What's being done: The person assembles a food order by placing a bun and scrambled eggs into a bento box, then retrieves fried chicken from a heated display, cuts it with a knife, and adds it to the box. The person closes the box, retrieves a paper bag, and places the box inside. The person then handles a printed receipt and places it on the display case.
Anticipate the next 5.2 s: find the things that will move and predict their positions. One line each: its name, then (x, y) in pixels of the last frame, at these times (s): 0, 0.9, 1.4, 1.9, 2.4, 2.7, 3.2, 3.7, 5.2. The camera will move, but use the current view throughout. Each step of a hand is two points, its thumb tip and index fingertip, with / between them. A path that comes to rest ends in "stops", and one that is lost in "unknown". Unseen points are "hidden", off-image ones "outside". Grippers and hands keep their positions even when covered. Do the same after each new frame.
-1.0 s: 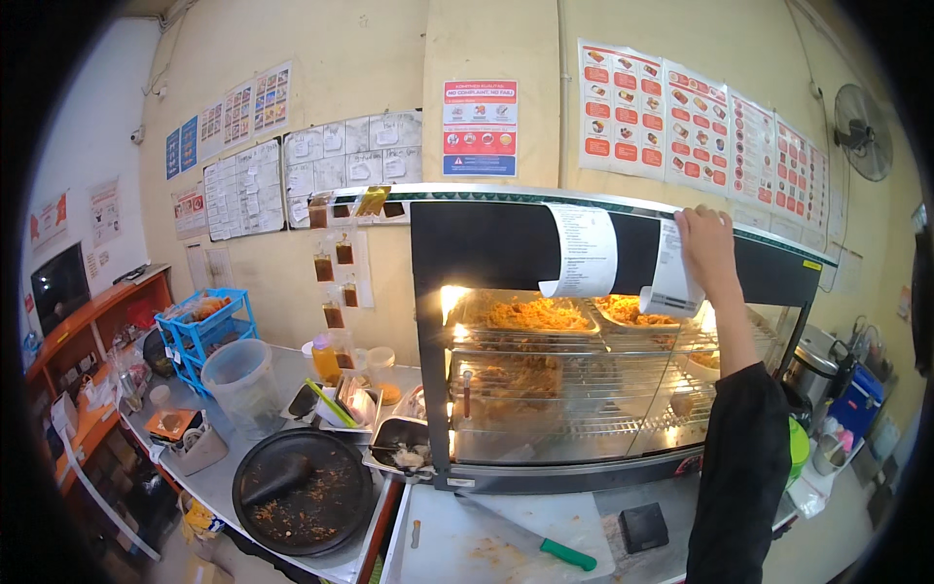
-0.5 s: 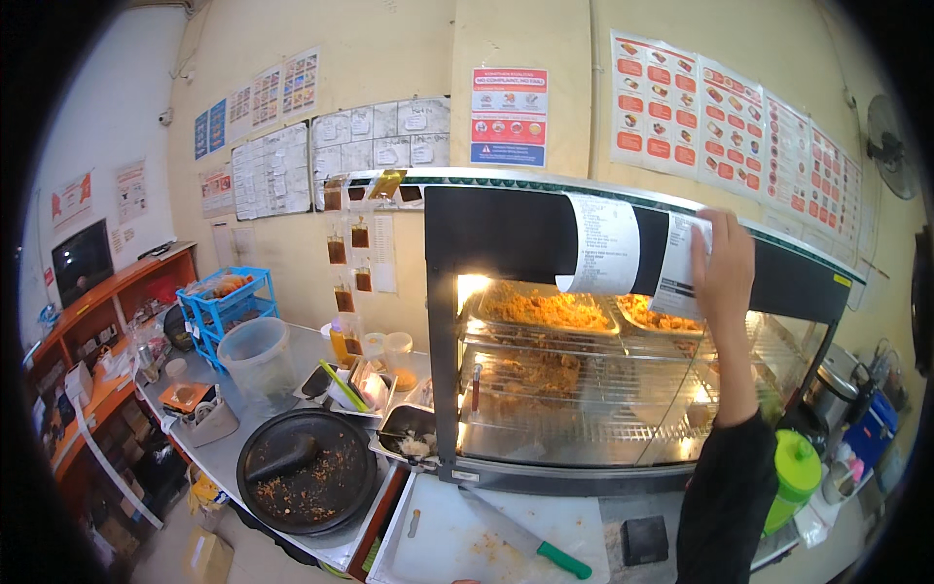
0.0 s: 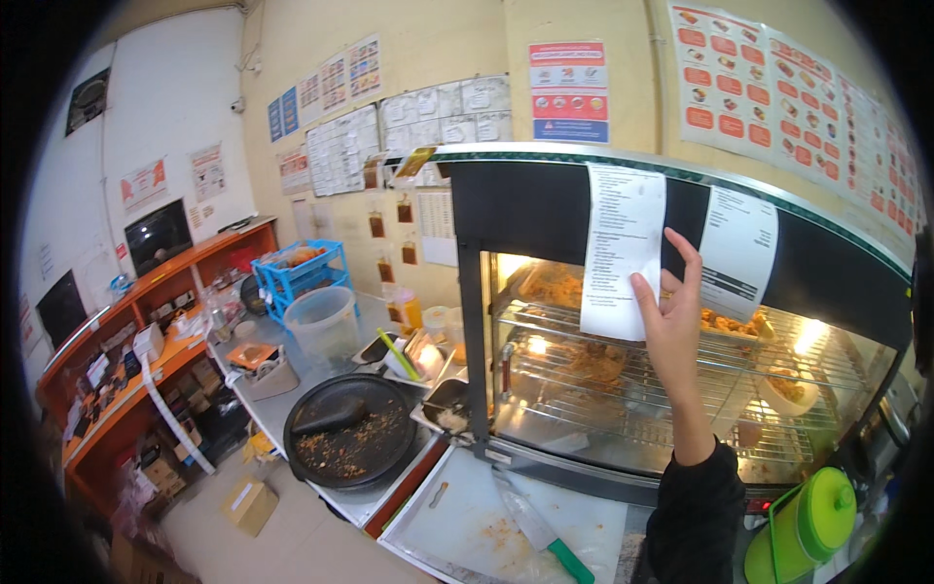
long printed receipt: (623, 253) (669, 223) hidden hidden hidden hidden hidden hidden hidden
stack of colorful flat cardboard boxes: (260, 447) (260, 447) (260, 447) (260, 447) (260, 447) (260, 447) (260, 447) (260, 447) (279, 429)
left hand: outside (339, 582)/(336, 571) outside (302, 574)/(301, 567) (249, 532)/(257, 529) (236, 523)/(245, 521) (222, 514)/(227, 511) (212, 463)/(216, 464) (274, 439)/(274, 435)
right hand: (638, 277)/(666, 234) (346, 559)/(342, 552) (279, 563)/(273, 563) (231, 475)/(236, 479) (236, 492)/(243, 491) (257, 525)/(270, 523) (233, 496)/(241, 498) (229, 462)/(232, 461) (308, 433)/(321, 431)

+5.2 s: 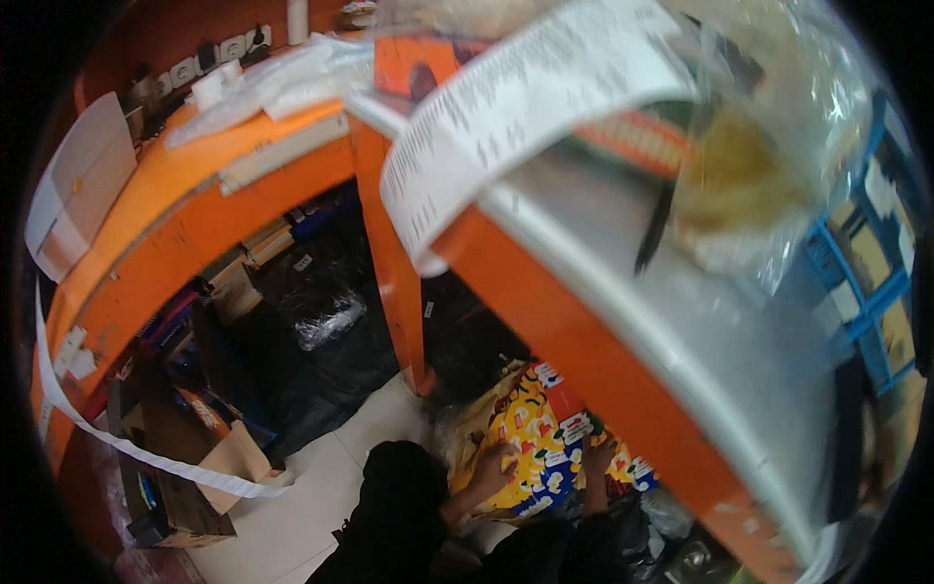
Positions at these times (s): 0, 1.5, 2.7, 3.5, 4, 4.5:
stack of colorful flat cardboard boxes: (534, 442) (537, 450) (546, 445) (518, 456) (517, 458) (509, 488)
left hand: (515, 468)/(515, 457) (508, 447)/(506, 433) (508, 443)/(504, 405) (486, 445)/(486, 424) (478, 449)/(473, 417) (456, 470)/(455, 430)
right hand: (581, 437)/(608, 431) (555, 486)/(557, 476) (562, 475)/(589, 455) (532, 486)/(562, 467) (535, 485)/(565, 470) (519, 533)/(541, 517)

